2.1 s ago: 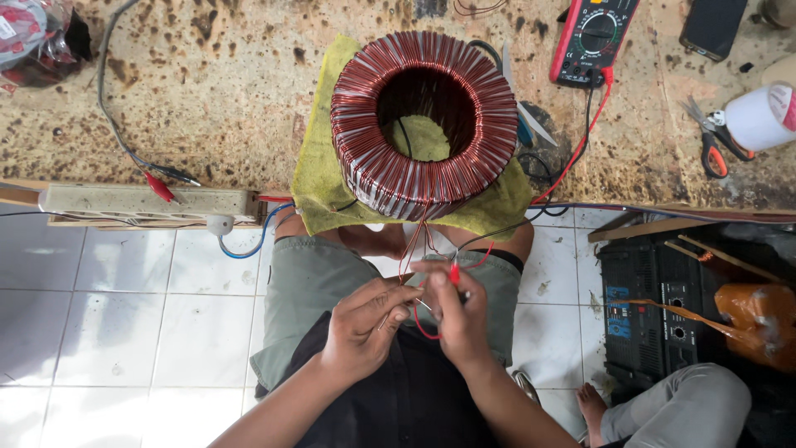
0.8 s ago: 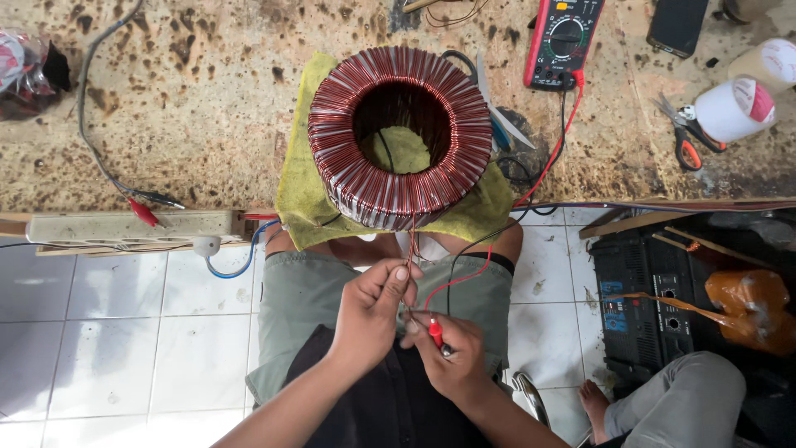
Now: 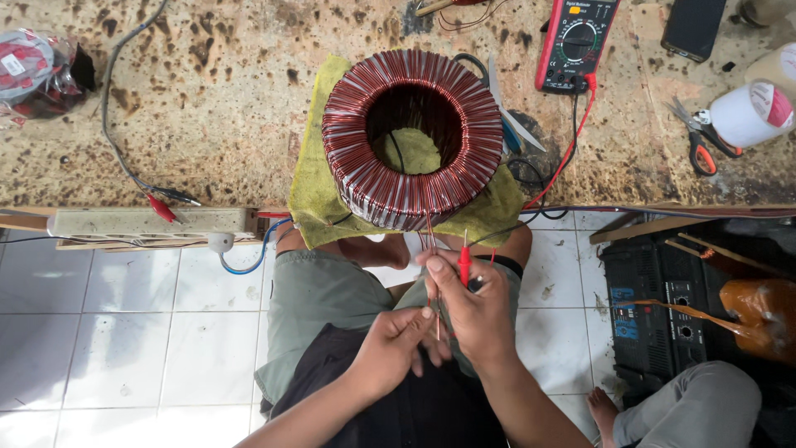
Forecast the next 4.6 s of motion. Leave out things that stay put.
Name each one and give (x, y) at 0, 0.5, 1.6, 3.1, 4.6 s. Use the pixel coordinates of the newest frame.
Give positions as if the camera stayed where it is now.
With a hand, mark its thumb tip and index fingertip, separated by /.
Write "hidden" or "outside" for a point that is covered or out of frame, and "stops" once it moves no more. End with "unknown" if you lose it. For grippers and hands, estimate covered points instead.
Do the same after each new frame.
red multimeter probe: (464, 265) (472, 324) (493, 341) hidden (438, 337)
black multimeter probe: (475, 284) (480, 343) (507, 360) (507, 375) hidden
left hand: (434, 309)/(444, 344) (432, 293)/(449, 276) (447, 335)/(455, 318) (435, 330)/(447, 319) (424, 337)/(436, 333)
right hand: (433, 259)/(415, 267) (438, 315)/(430, 347) (462, 351)/(452, 358) (463, 327)/(459, 322) (445, 256)/(433, 247)

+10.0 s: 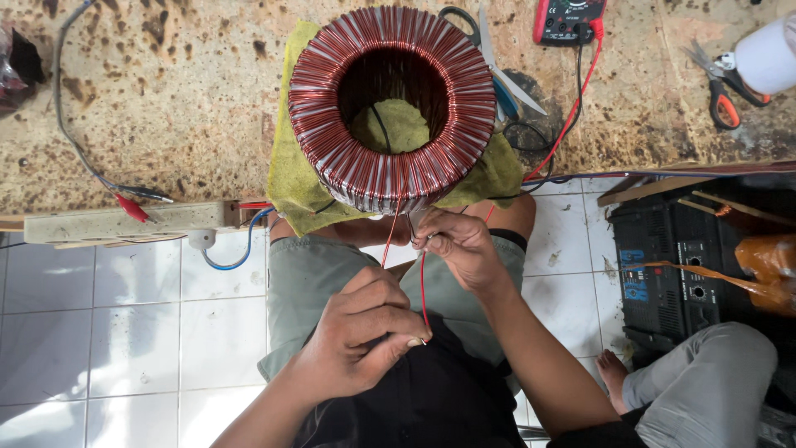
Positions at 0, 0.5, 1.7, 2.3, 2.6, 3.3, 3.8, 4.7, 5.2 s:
red multimeter probe: hidden hidden (414, 368) (408, 343) (413, 337) hidden hidden (398, 351) (406, 358)
black multimeter probe: hidden hidden (456, 373) (465, 296) (468, 265) (445, 287) hidden hidden (452, 368)
left hand: (412, 332)/(427, 334) (412, 337)/(426, 331) (424, 309)/(435, 313) (432, 311)/(419, 333) (429, 311)/(426, 327) (426, 314)/(420, 329) (420, 315)/(414, 330) (424, 310)/(423, 326) (428, 306)/(435, 321)
right hand: (429, 244)/(420, 234) (460, 265)/(456, 271) (418, 352)/(400, 356) (454, 323)/(431, 318) (465, 259)/(463, 259) (439, 232)/(437, 252) (429, 264)/(431, 259) (437, 243)/(428, 235) (411, 347)/(424, 331)

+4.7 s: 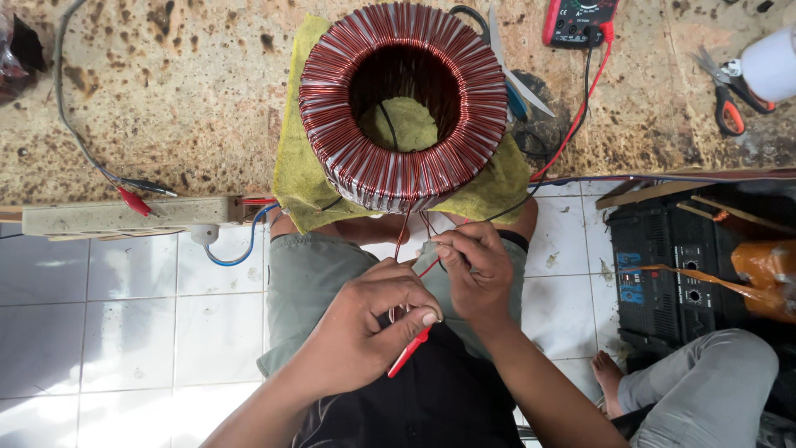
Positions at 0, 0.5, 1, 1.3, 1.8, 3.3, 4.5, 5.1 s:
red multimeter probe: (409, 351) (415, 358) (416, 359) (421, 364) (471, 339) (482, 344) (461, 338) (446, 352)
black multimeter probe: hidden (459, 369) (461, 370) (466, 372) (473, 361) (487, 364) (476, 359) (464, 358)
left hand: (437, 311)/(434, 326) (439, 307)/(446, 321) (419, 301)/(428, 288) (419, 306)/(425, 286) (419, 307)/(424, 295) (438, 315)/(440, 326) (435, 292)/(451, 300) (438, 309)/(446, 323)
right hand: (444, 243)/(436, 235) (418, 347)/(431, 331) (420, 347)/(433, 326) (427, 350)/(441, 319) (446, 332)/(444, 319) (457, 330)/(453, 329) (450, 333)/(433, 341) (437, 331)/(432, 363)

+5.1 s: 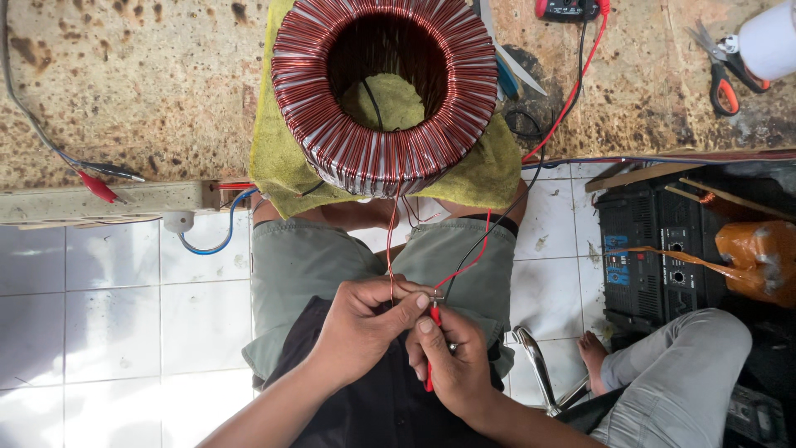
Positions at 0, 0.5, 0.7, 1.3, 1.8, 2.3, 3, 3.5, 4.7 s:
red multimeter probe: (433, 340) (424, 347) (418, 351) (412, 344) (410, 343) (412, 337) hidden hidden hidden
black multimeter probe: (451, 346) (445, 308) (442, 293) (435, 248) (443, 254) (451, 259) hidden hidden (445, 245)
left hand: (425, 297)/(433, 310) (429, 306)/(428, 318) (415, 308)/(420, 317) (414, 306)/(415, 320) (411, 303)/(413, 320) (413, 300)/(415, 314) (418, 270)/(416, 266) (415, 252)/(396, 267) (414, 202)/(391, 220)
right hand: (424, 319)/(419, 351) (420, 340)/(405, 351) (469, 314)/(445, 288) (426, 244)/(415, 215) (423, 234)/(410, 226) (425, 238)/(412, 232) (424, 234)/(410, 230) (423, 229)/(408, 227) (430, 228)/(419, 222)

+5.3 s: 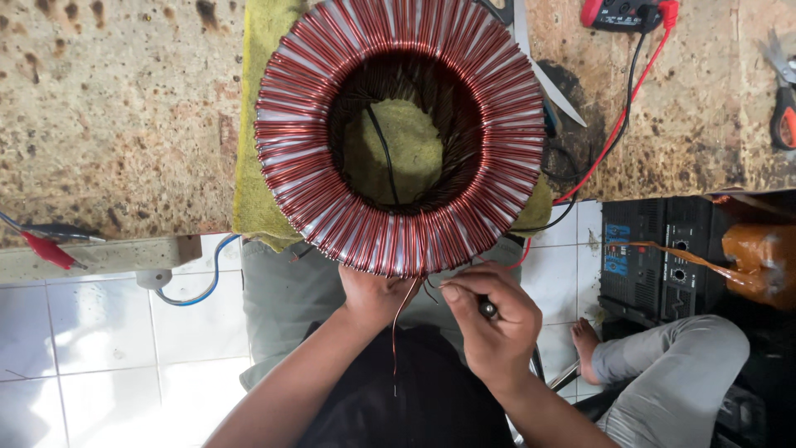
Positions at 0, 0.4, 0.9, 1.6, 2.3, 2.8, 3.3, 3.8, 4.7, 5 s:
red multimeter probe: hidden hidden hidden hidden (699, 116) (680, 107) stops
black multimeter probe: (488, 309) (494, 315) (472, 321) (442, 283) (705, 162) (696, 143) stops
left hand: (425, 256)/(409, 266) (425, 256)/(411, 256) (424, 258)/(408, 269) (429, 250)/(402, 284) (420, 262)/(412, 255) (417, 264)/(381, 297) (420, 296)/(413, 297) (401, 334)/(403, 296) (432, 331)/(441, 308) (428, 310)/(426, 330)
right hand: (449, 286)/(449, 287) (452, 296)/(458, 272) (429, 307)/(448, 281) (422, 274)/(427, 253) (672, 130)/(727, 94) (498, 291)/(489, 273) (421, 292)/(426, 281) (431, 303)/(433, 301) (433, 314)/(431, 311) (440, 307)/(440, 314)

